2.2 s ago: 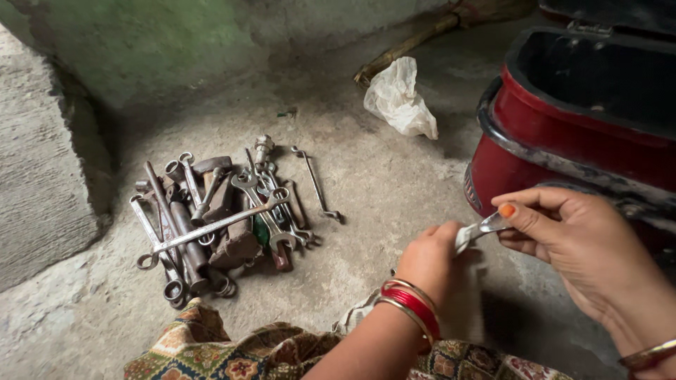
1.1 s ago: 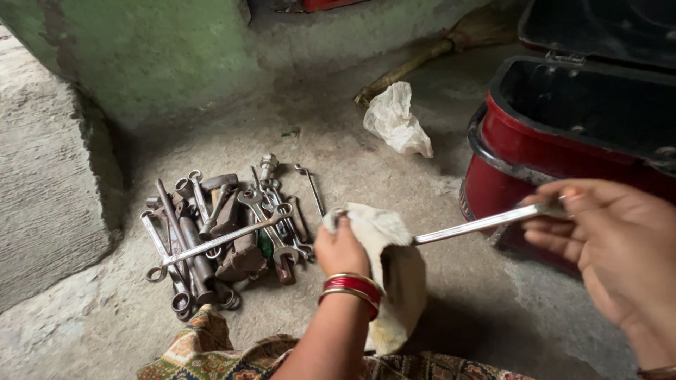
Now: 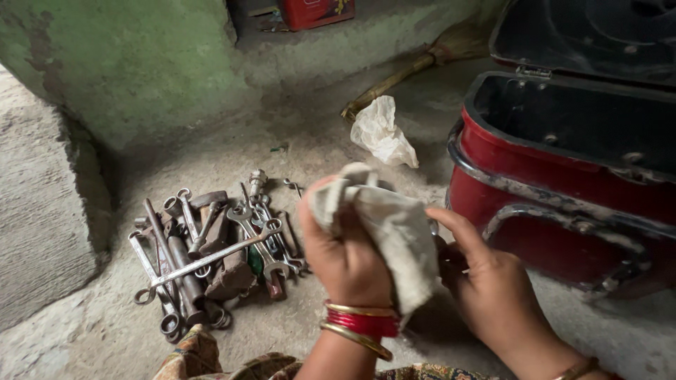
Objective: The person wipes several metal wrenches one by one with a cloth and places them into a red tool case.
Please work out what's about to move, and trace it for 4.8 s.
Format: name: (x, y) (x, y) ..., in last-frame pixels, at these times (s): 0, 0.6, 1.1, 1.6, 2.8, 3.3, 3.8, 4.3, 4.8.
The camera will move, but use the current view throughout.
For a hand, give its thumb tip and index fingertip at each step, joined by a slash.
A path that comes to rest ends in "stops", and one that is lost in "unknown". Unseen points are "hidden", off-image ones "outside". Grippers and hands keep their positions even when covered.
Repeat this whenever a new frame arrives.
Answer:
off-white wiping cloth: (393, 234) (419, 229) (415, 269) (424, 261) (415, 252) (405, 264) (386, 274) (552, 293) (552, 293)
long shiny offset ring wrench: (441, 259) (445, 259) (434, 264) (454, 266) (420, 261) (422, 255) (477, 216) (639, 133) (621, 146)
left hand: (353, 196)/(351, 178) (427, 232)/(425, 217) (394, 223)/(403, 213) (406, 253)/(402, 219) (441, 262)/(418, 216) (435, 274)/(425, 238) (379, 275)/(376, 251) (492, 184)/(500, 162) (520, 144)/(525, 141)
right hand: (447, 263)/(430, 202) (457, 263)/(455, 264) (466, 257)/(440, 226) (462, 243)/(454, 238) (453, 248)/(440, 221) (458, 246)/(449, 228) (538, 194)/(528, 167) outside outside

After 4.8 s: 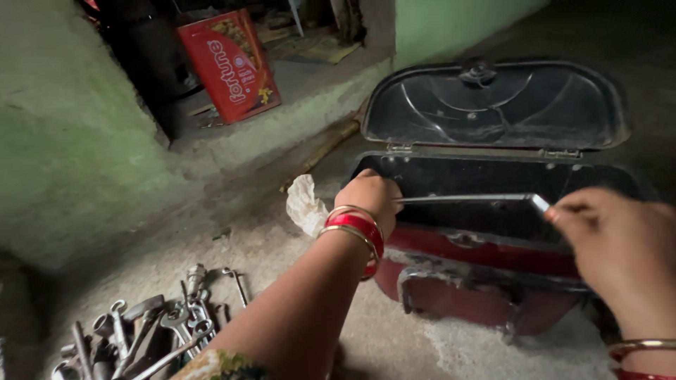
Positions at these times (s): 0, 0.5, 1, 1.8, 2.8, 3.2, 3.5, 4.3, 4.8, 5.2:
off-white wiping cloth: outside outside outside outside (210, 355) (164, 316) (111, 309) (89, 338) outside outside
steel offset ring wrench: (242, 294) (242, 294) (242, 294) (242, 294) (242, 294) (242, 294) (242, 294) (284, 290) (304, 320) (343, 317)
left hand: (389, 207)/(395, 203) (383, 211)/(406, 199) (392, 197)/(405, 194) (286, 335)/(304, 290) outside/(253, 351) (252, 332)/(234, 312) (234, 310)/(218, 303) (242, 307)/(222, 283) (250, 309)/(239, 284) (316, 342)/(286, 301)
right hand: (553, 212)/(566, 208) (543, 215)/(565, 209) (538, 210)/(555, 213) (370, 287)/(382, 235) (285, 357)/(295, 323) (274, 292)/(268, 294) (270, 298)/(265, 298) (307, 301)/(312, 294) (322, 306)/(321, 297) (345, 306)/(336, 310)

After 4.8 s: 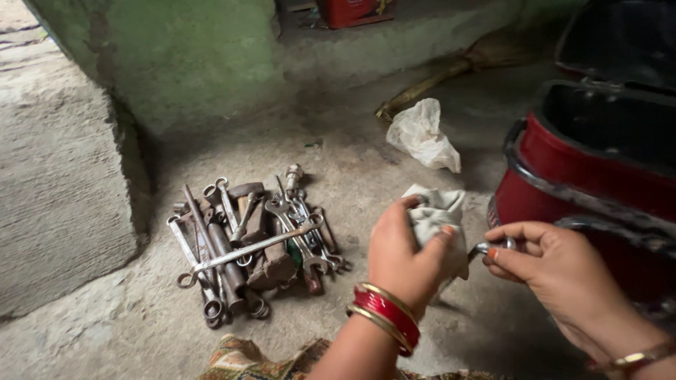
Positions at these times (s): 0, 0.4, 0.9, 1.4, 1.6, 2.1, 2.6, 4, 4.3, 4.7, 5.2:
off-white wiping cloth: (438, 224) (518, 245) (517, 258) (517, 270) (512, 271) (545, 246) (526, 249) (472, 288) (494, 269) (551, 269) (487, 245)
steel offset ring wrench: (459, 259) (518, 267) (509, 271) (500, 273) (499, 268) hidden hidden (481, 296) (460, 281) (471, 279) (471, 253)
left hand: (444, 229)/(415, 202) (538, 281)/(501, 230) (512, 294)/(491, 260) (506, 284)/(505, 270) (507, 274)/(516, 262) (537, 274)/(514, 225) (486, 229)/(510, 240) (483, 308)/(472, 285) (498, 308)/(485, 263) (543, 278)/(523, 252) (446, 238)/(449, 223)
right hand: (494, 249)/(485, 241) (521, 256)/(499, 258) (518, 265)/(507, 254) (516, 264)/(508, 260) (520, 262)/(508, 250) (530, 267)/(523, 255) (517, 280)/(498, 260) (505, 273)/(518, 280) (511, 271)/(526, 285) (555, 269)/(548, 282) (625, 238)/(603, 254)

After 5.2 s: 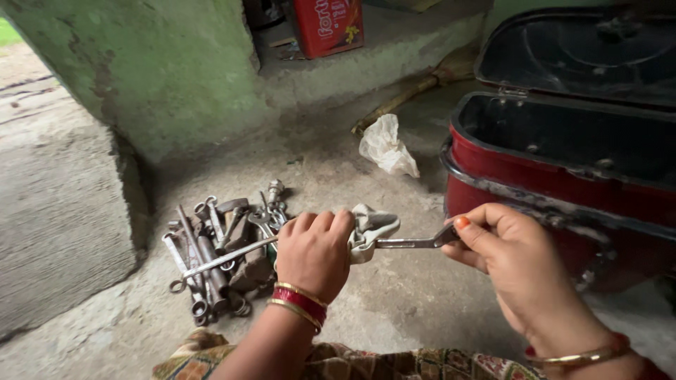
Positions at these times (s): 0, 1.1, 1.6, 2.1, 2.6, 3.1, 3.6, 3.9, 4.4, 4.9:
off-white wiping cloth: (368, 232) (368, 234) (367, 246) (340, 245) (393, 244) (410, 249) (379, 251) (407, 277) stops
steel offset ring wrench: (380, 244) (368, 246) (393, 259) (384, 209) (402, 266) (417, 243) (473, 192) (502, 177) (597, 139) (560, 166)
left hand: (347, 231)/(348, 220) (342, 222)/(346, 204) (356, 267)/(345, 242) (328, 227)/(340, 232) (378, 262)/(388, 241) (386, 289)/(390, 256) (369, 289)/(345, 231) (424, 226)/(399, 173) (510, 136)/(513, 119) (483, 165)/(484, 158)
right hand: (461, 218)/(451, 231) (398, 250)/(426, 280) (423, 267)/(463, 269) (429, 245)/(427, 256) (415, 223)/(411, 213) (428, 212)/(428, 206) (539, 159)/(539, 158) (598, 135)/(593, 137) outside (645, 186)/(642, 177)

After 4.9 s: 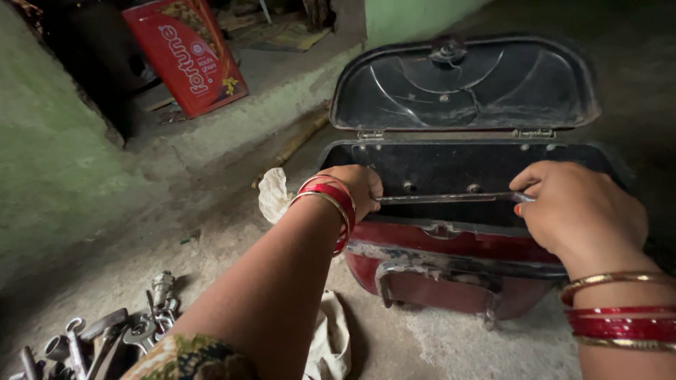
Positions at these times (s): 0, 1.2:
left hand: (377, 209)/(378, 198) (338, 309)/(332, 244)
right hand: (528, 209)/(525, 196) (349, 279)/(348, 254)

